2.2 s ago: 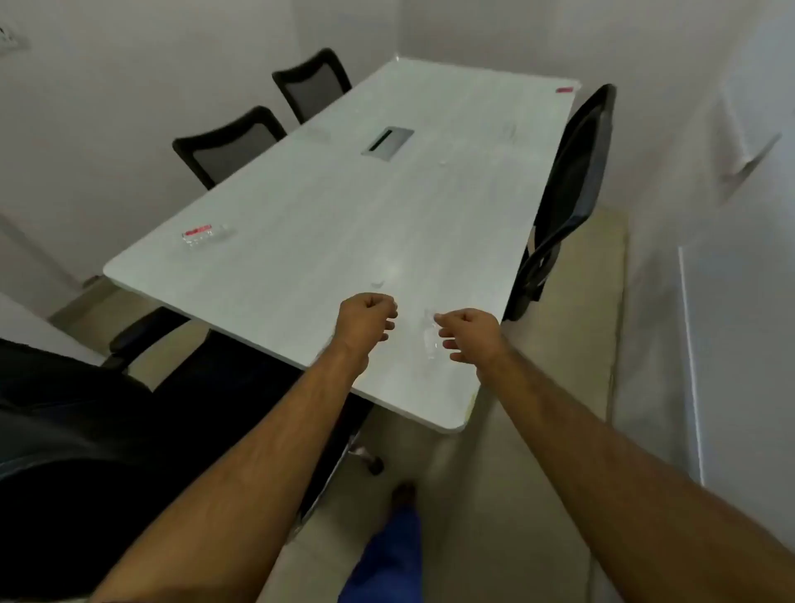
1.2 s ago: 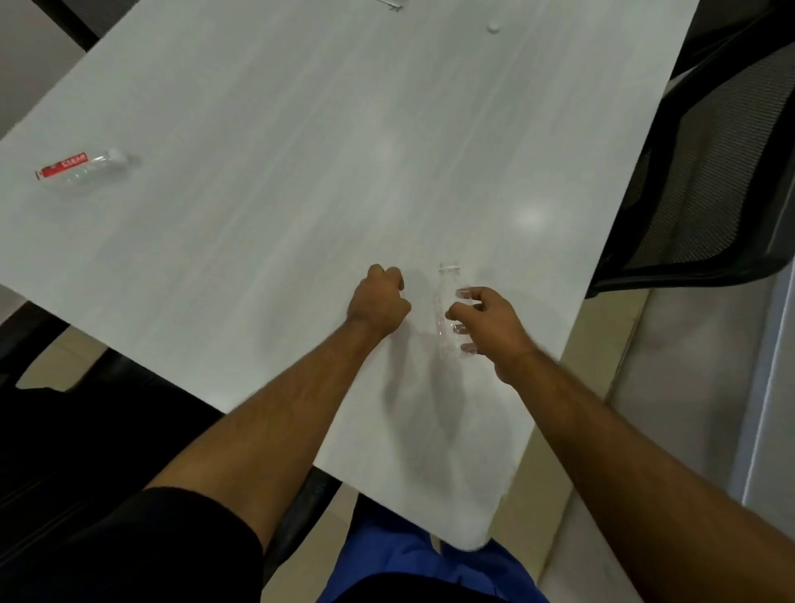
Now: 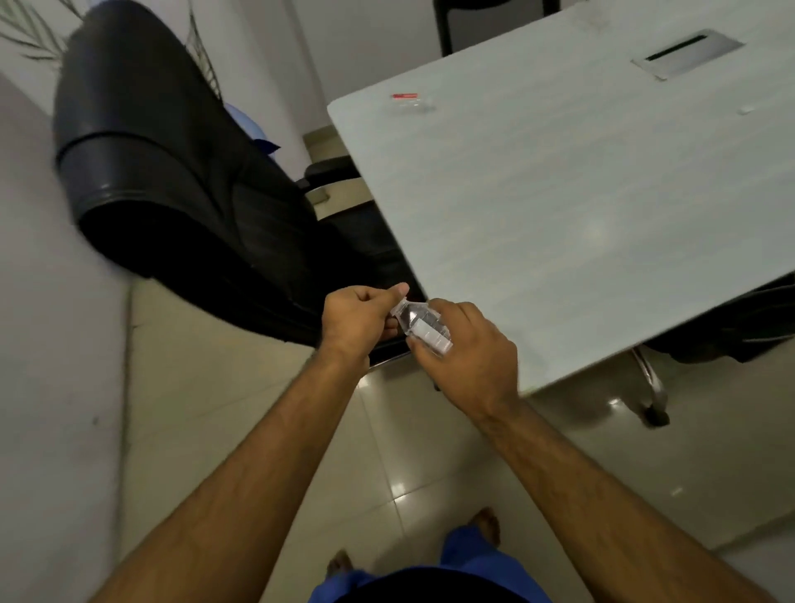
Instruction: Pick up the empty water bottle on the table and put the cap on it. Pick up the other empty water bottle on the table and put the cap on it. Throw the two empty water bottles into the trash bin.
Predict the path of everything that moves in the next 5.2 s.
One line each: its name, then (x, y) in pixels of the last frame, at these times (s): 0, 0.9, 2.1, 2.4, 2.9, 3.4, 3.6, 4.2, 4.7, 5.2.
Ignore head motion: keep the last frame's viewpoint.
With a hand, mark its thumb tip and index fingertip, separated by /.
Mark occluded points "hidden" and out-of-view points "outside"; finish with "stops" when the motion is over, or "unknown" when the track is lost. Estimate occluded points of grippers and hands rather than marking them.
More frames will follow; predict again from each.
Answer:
clear bottle with red label: (426, 328) (31, 371) (192, 120) (263, 116) (347, 119) (374, 134) (348, 132) (198, 159) (108, 179) (91, 184)
white bottle cap: hidden outside (147, 64) (230, 60) (328, 58) (370, 77) (342, 77) (165, 126) (60, 153) (50, 156)
clear bottle with red label: (411, 102) (411, 102) (411, 102) (411, 102) (411, 102) (410, 105) (383, 103) (201, 125) (88, 158) (46, 165)
left hand: (405, 288)/(399, 303) outside (136, 77)/(141, 74) (226, 64)/(234, 64) (347, 64)/(359, 68) (399, 103)/(410, 110) (369, 100)/(388, 107) (193, 118)/(195, 131) (85, 152)/(83, 158) (42, 160)/(46, 167)
right hand: (413, 337)/(431, 303) outside (138, 79)/(142, 92) (220, 71)/(223, 84) (314, 62)/(323, 83) (361, 80)/(359, 88) (332, 77)/(335, 87) (176, 117)/(183, 120) (77, 143)/(84, 152) (53, 154)/(64, 161)

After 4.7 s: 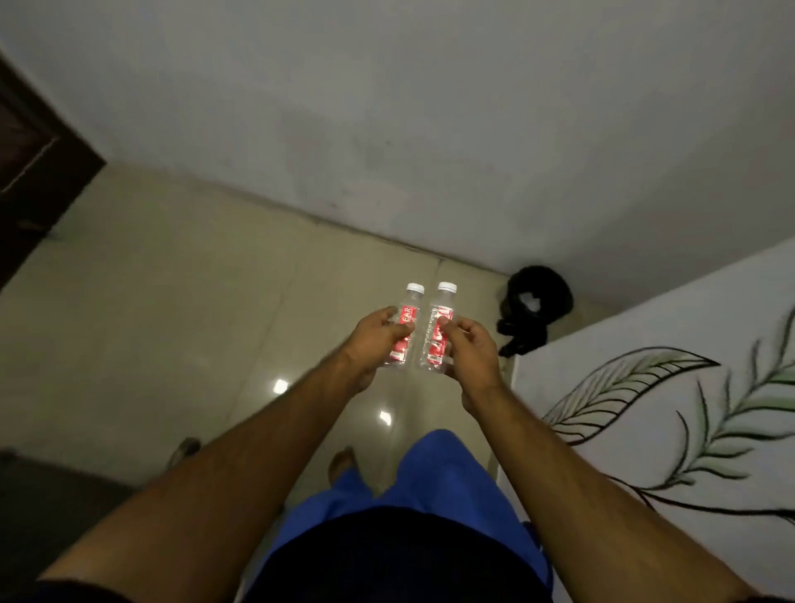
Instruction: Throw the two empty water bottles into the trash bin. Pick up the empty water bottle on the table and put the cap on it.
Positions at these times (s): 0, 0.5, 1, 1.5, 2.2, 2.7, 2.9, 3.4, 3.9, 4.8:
clear bottle with red label: (439, 328) (553, 275) (583, 252) (542, 291) hidden hidden hidden hidden hidden hidden
white bottle cap: (446, 287) (576, 259) (603, 248) (558, 293) hidden hidden hidden hidden hidden hidden
clear bottle with red label: (404, 326) (540, 253) (579, 235) (544, 282) hidden hidden hidden hidden hidden hidden
left hand: (410, 327)/(417, 316) (545, 252)/(541, 251) (585, 233)/(579, 233) (549, 283)/(540, 285) (576, 267)/(578, 274) (552, 392)/(557, 400) (482, 547)/(488, 559) outside unknown
right hand: (441, 321)/(444, 321) (560, 268)/(558, 277) (579, 253)/(584, 254) (540, 292)/(542, 292) (577, 276)/(582, 279) (515, 424)/(523, 428) (407, 587)/(415, 593) outside unknown

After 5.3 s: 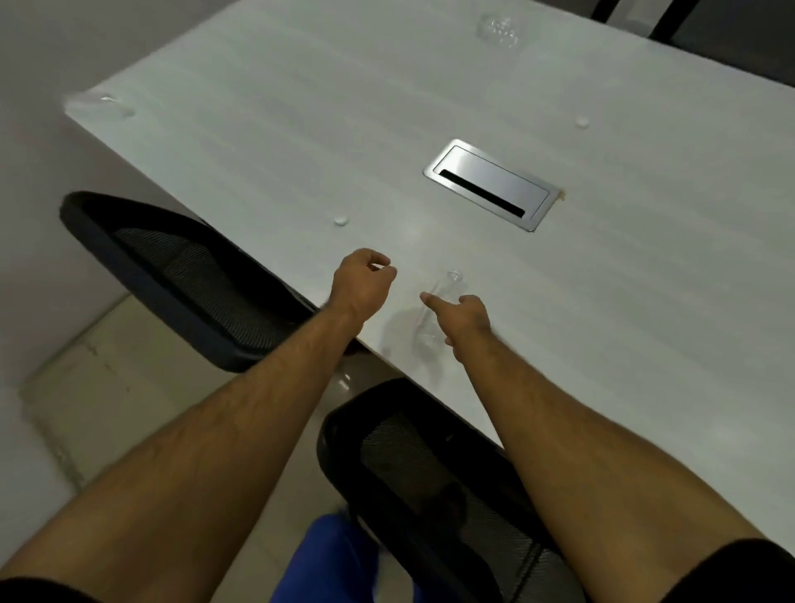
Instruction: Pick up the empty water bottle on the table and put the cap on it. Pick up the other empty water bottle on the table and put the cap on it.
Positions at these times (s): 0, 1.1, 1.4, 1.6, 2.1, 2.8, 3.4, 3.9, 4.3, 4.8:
clear bottle with red label: (440, 302) (339, 254) (242, 258) (143, 273) outside outside (32, 87) (89, 108) (104, 135) (67, 335)
white bottle cap: (340, 220) (313, 213) (224, 189) (125, 203) hidden hidden hidden (87, 68) (106, 91) (49, 294)
clear bottle with red label: (99, 106) (99, 106) (99, 106) (99, 106) (99, 106) (99, 106) (99, 106) (105, 104) (97, 115) (40, 262)
left hand: (391, 267)/(387, 263) (313, 203)/(314, 207) (208, 185)/(232, 183) (104, 202)/(132, 197) outside outside (1, 45)/(15, 43) (85, 110)/(101, 98) (86, 98)/(104, 110) (6, 238)/(41, 259)
right hand: (423, 289)/(458, 301) (315, 245)/(349, 236) (204, 257)/(254, 234) (105, 276)/(138, 242) outside outside (1, 40)/(22, 79) (69, 80)/(86, 103) (78, 114)/(97, 131) (10, 315)/(61, 322)

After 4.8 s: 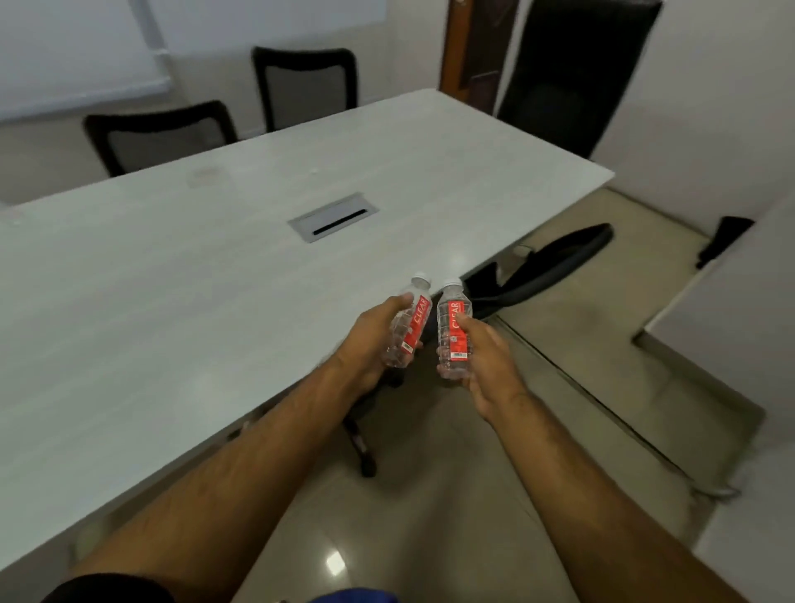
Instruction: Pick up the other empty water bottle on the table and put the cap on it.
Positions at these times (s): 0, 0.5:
clear bottle with red label: (455, 331) (643, 266)
white bottle cap: (452, 283) (653, 232)
clear bottle with red label: (409, 322) (599, 252)
left hand: (409, 301)/(413, 310) (608, 245)/(606, 251)
right hand: (456, 318)/(450, 323) (650, 259)/(644, 263)

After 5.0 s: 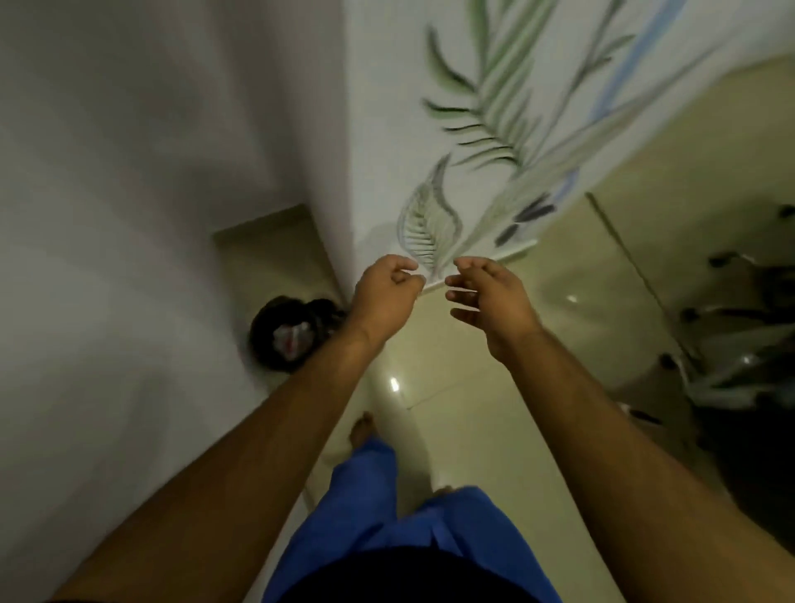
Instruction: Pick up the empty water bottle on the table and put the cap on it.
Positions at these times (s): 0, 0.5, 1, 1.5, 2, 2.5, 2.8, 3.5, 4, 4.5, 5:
left hand: (419, 275)/(419, 265) outside outside outside outside outside outside outside outside outside outside
right hand: (459, 266)/(454, 265) outside outside outside outside outside outside outside outside outside outside

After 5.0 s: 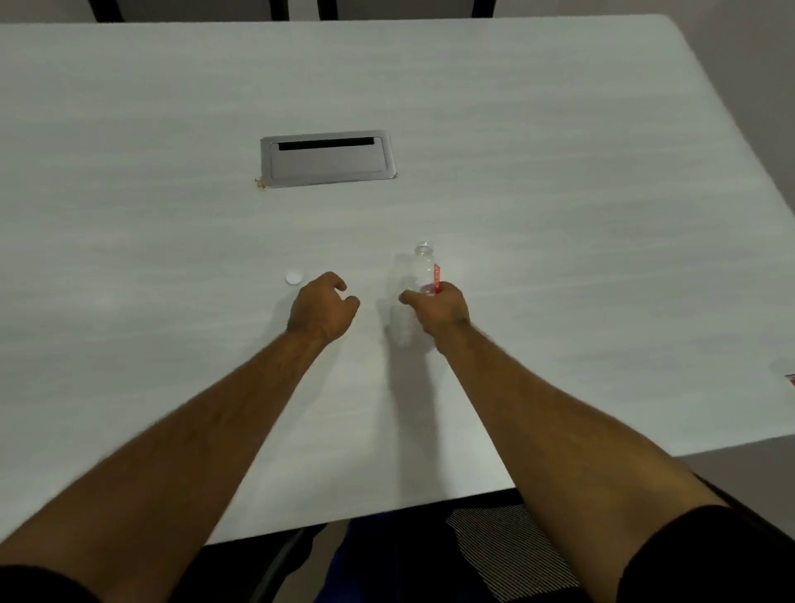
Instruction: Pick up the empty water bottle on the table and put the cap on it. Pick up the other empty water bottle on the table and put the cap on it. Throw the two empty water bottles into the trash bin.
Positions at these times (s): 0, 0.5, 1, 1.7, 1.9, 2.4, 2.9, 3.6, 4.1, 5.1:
clear bottle with red label: (426, 276) (386, 297) (530, 342) outside outside outside outside (715, 458) outside outside
white bottle cap: (293, 276) (396, 274) (554, 272) outside outside outside outside (765, 430) outside hidden
clear bottle with red label: (788, 372) (788, 372) (788, 372) (788, 372) (788, 372) (788, 372) outside (598, 462) outside outside
left hand: (351, 298)/(340, 288) (333, 285)/(324, 280) (540, 266)/(559, 265) outside outside outside outside (706, 490)/(673, 458) outside unknown
right hand: (401, 296)/(416, 298) (368, 287)/(377, 304) (525, 329)/(532, 334) outside outside outside outside (737, 454)/(702, 462) outside outside

